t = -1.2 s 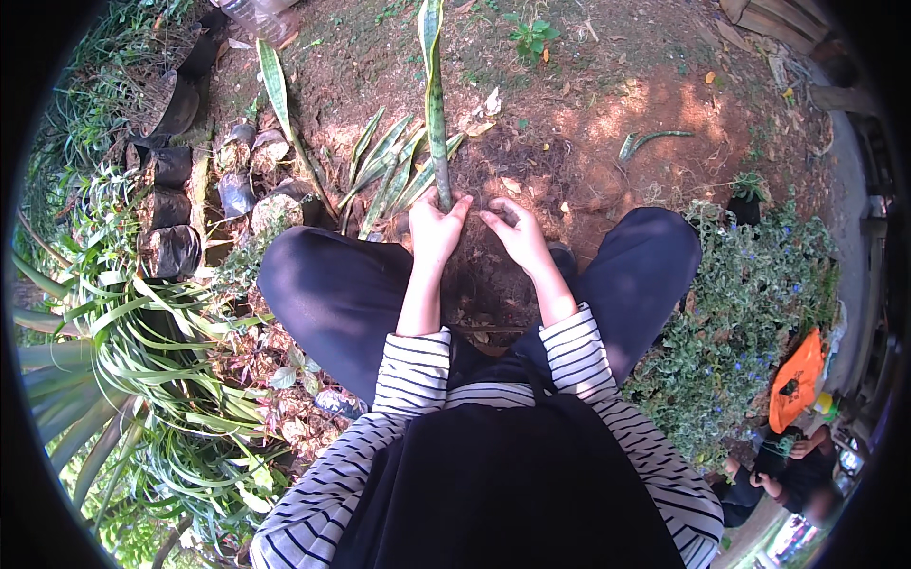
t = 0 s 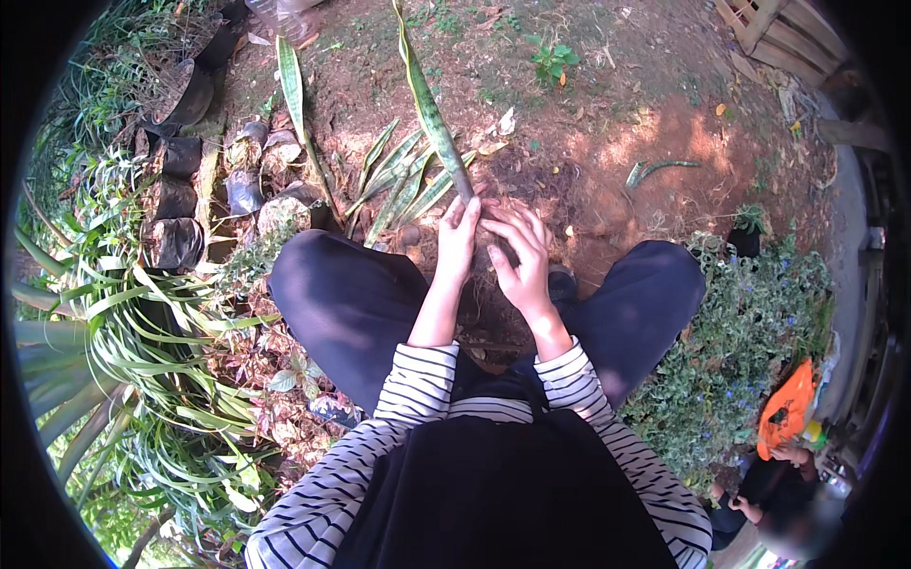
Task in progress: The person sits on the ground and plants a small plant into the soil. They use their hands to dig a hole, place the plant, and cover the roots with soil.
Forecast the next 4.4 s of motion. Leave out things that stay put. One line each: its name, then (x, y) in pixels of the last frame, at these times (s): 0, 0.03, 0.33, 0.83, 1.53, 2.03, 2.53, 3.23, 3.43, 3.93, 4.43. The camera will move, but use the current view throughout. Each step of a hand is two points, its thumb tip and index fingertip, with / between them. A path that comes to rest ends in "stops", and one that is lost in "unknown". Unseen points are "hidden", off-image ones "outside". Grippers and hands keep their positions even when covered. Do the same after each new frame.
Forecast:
snake plant with soil root ball: (446, 147) (444, 146) (429, 147) (422, 149) (423, 155) (412, 156) (411, 162) (439, 158) (432, 157) (411, 171) (374, 162)
left hand: (475, 200)/(482, 186) (476, 199)/(482, 185) (472, 191)/(475, 175) (467, 210)/(466, 175) (472, 201)/(468, 189) (452, 192)/(461, 189) (459, 199)/(460, 190) (484, 213)/(472, 187) (471, 206)/(468, 177) (451, 197)/(448, 191) (441, 190)/(421, 179)
right hand: (489, 245)/(489, 219) (489, 245)/(489, 219) (483, 253)/(490, 213) (466, 265)/(497, 220) (465, 265)/(477, 234) (464, 267)/(475, 232) (470, 267)/(484, 240) (469, 265)/(495, 232) (477, 260)/(497, 233) (468, 256)/(481, 230) (522, 192)/(525, 188)

